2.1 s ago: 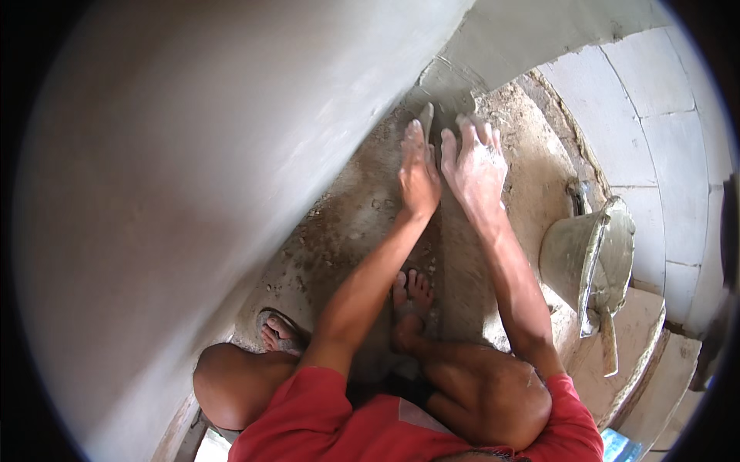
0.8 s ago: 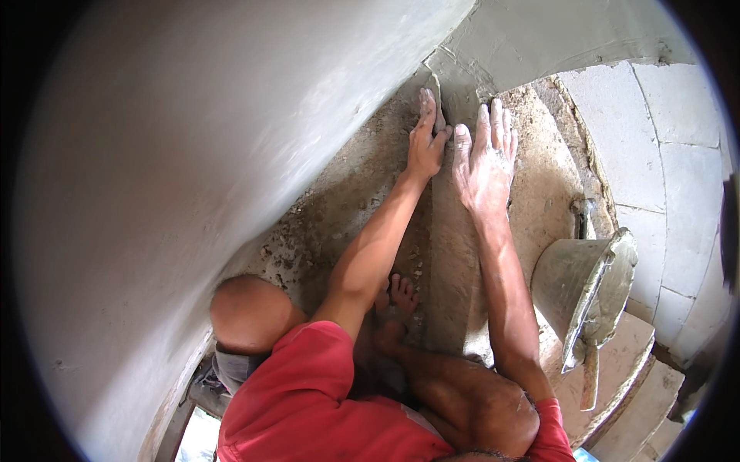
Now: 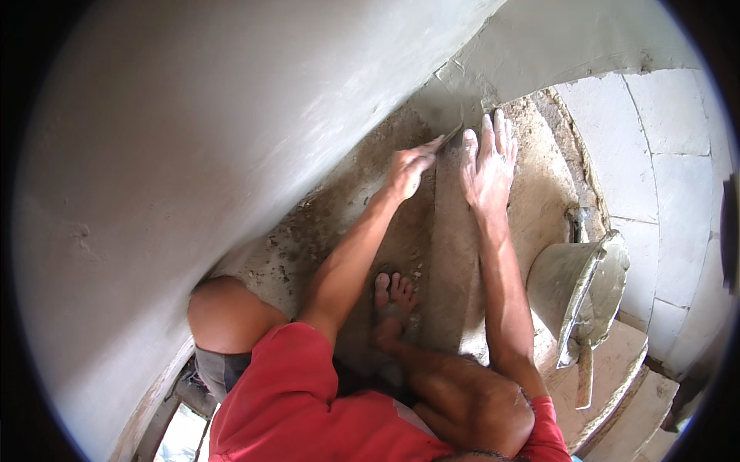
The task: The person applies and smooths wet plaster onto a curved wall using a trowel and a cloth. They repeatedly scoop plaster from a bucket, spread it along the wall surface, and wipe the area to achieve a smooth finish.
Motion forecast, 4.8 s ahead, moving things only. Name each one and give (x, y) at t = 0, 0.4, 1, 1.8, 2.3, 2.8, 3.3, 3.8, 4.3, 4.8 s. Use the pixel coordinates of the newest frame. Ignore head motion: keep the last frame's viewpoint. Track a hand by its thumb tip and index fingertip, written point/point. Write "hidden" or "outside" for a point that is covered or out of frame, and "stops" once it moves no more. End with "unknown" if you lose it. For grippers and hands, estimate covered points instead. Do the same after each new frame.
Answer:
red plastic plaster scraper: (450, 135) (440, 92) (440, 81) (444, 82) (466, 95) (473, 122) (422, 116) (439, 120) (446, 159) (423, 115)
left hand: (430, 154)/(436, 133) (433, 121)/(433, 94) (443, 113)/(434, 87) (440, 117)/(437, 88) (460, 132)/(459, 96) (458, 156)/(463, 125) (412, 148)/(408, 125) (436, 149)/(441, 121) (432, 181)/(440, 162) (417, 141)/(415, 115)
right hand: (468, 135)/(491, 117) (468, 137)/(487, 120) (468, 138)/(487, 120) (468, 138)/(487, 121) (470, 137)/(487, 121) (474, 137)/(482, 121) (517, 142)/(517, 132) (516, 142)/(514, 131) (518, 140)/(512, 130) (512, 140)/(508, 130)

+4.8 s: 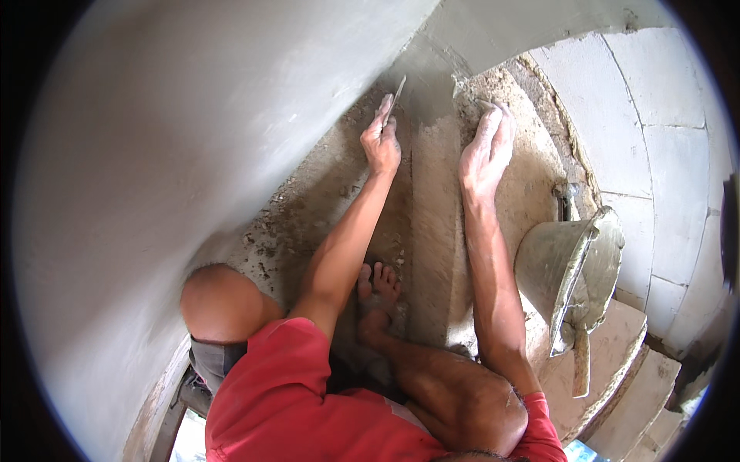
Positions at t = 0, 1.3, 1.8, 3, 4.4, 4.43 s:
red plastic plaster scraper: (397, 96) (409, 110) (435, 175) (441, 128) (424, 150) (416, 141)
left hand: (392, 123)/(388, 97) (405, 135)/(404, 115) (435, 190)/(439, 172) (421, 139)/(428, 119) (402, 165)/(409, 146) (395, 156)/(400, 137)

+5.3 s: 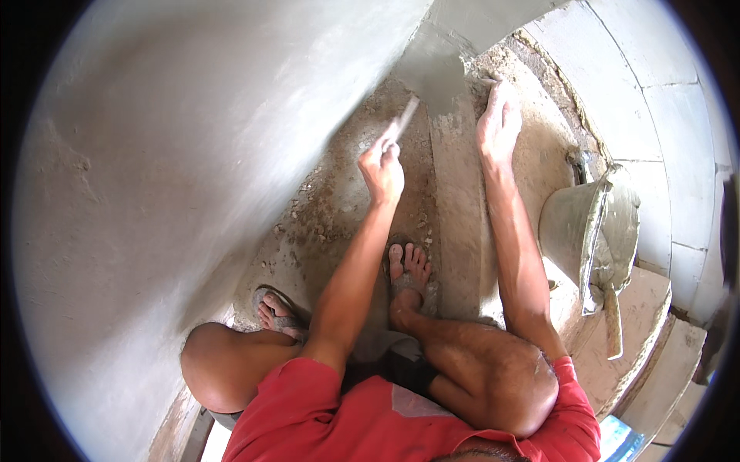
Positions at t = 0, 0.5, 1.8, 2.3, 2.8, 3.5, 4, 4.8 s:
red plastic plaster scraper: (401, 120) (428, 97) (452, 104) (402, 149) (410, 127) (464, 132) (540, 138) (624, 217)
wooden-handled trowel: (608, 289) (608, 289) (608, 289) (608, 289) (608, 289) (619, 267) (637, 294) (611, 286)
left hand: (398, 144)/(395, 120) (421, 118)/(423, 94) (433, 127)/(437, 103) (383, 166)/(392, 143) (399, 136)/(403, 114) (442, 144)/(450, 122) (516, 135)/(532, 112) (626, 193)/(630, 192)
right hand: (496, 86)/(494, 77) (497, 86)/(489, 79) (501, 86)/(485, 80) (499, 84)/(489, 81) (601, 295)/(620, 291) (629, 285)/(631, 285) (640, 343)/(643, 336) (571, 337)/(592, 346)

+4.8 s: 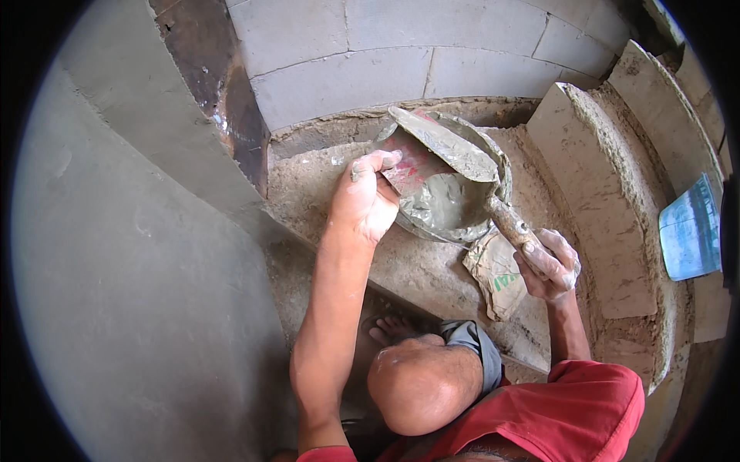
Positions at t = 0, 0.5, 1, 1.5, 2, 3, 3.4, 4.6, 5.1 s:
red plastic plaster scraper: (410, 159) (381, 145) (280, 251) (270, 246) (246, 225) (278, 207) (294, 216) (264, 240) (297, 235)
wooden-handled trowel: (486, 191) (500, 201) (479, 192) stops
left hand: (387, 152)/(391, 144) (343, 162)/(345, 145) (282, 261)/(273, 252) (282, 255)/(267, 252) (269, 228)/(249, 227) (301, 221)/(279, 211) (315, 240)/(297, 224) (279, 255)/(267, 249) (308, 260)/(295, 252)
right hand: (516, 253)/(525, 245) (526, 247)/(534, 231) (539, 194)/(557, 166) (391, 277)/(382, 267) (379, 283)/(372, 272) (374, 282)/(372, 271) (375, 278)/(372, 269) (377, 271)/(376, 268) (377, 271)/(376, 267)

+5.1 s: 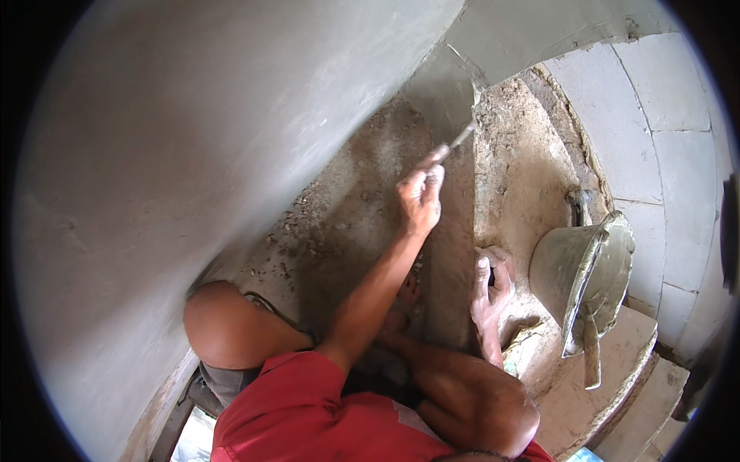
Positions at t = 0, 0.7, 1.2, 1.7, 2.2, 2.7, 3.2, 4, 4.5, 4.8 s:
red plastic plaster scraper: (458, 139) (432, 103) (443, 133) (427, 99) (442, 123) (421, 100) (443, 124) (434, 117) (414, 120) (441, 107)
left hand: (435, 164)/(436, 144) (440, 131)/(432, 109) (426, 160)/(430, 146) (427, 123)/(422, 104) (431, 146)/(432, 128) (418, 124)/(414, 107) (434, 144)/(432, 127) (426, 135)/(424, 119) (403, 137)/(405, 126) (426, 125)/(429, 111)
right hand: (481, 259)/(478, 252) (490, 263)/(479, 254) (496, 261)/(480, 252) (498, 265)/(480, 254) (501, 265)/(479, 254) stops

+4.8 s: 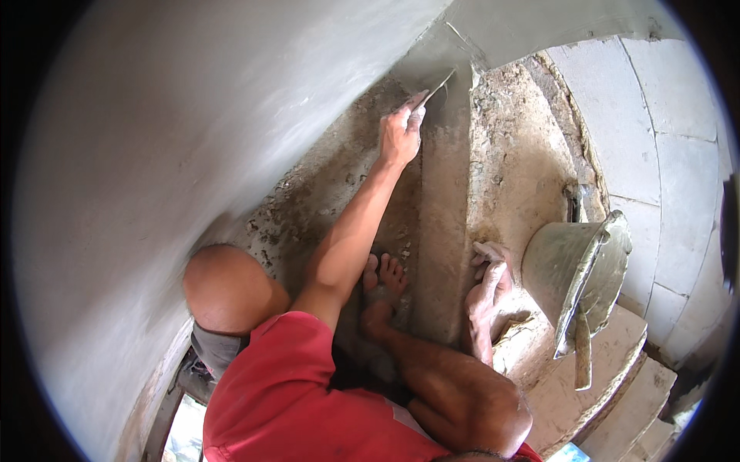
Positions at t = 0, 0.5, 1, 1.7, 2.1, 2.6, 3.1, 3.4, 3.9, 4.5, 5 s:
red plastic plaster scraper: (435, 89) (412, 107) (428, 111) (449, 95) (435, 84) (423, 101) (516, 150) (539, 182) (552, 203) (614, 326) (592, 308)
wooden-handled trowel: (582, 316) (582, 316) (582, 316) (582, 316) (582, 316) (582, 316) (582, 316) (582, 316) (582, 316) (582, 316) (587, 331)
left hand: (418, 107)/(422, 93) (395, 124)/(400, 113) (416, 127)/(417, 114) (428, 117)/(433, 102) (421, 110)/(421, 99) (404, 126)/(406, 108) (493, 166)/(498, 144) (513, 193)/(522, 172) (480, 177)/(490, 163) (324, 98)/(344, 95) (286, 97)/(312, 83)
right hand: (498, 262)/(476, 247) (501, 263)/(477, 247) (500, 263)/(476, 247) (498, 260)/(475, 247) (497, 260)/(475, 246) (492, 257)/(473, 246) (474, 249)/(471, 240) (481, 245)/(480, 232) (520, 257)/(510, 252) (608, 342)/(596, 333) (575, 390)/(580, 378)

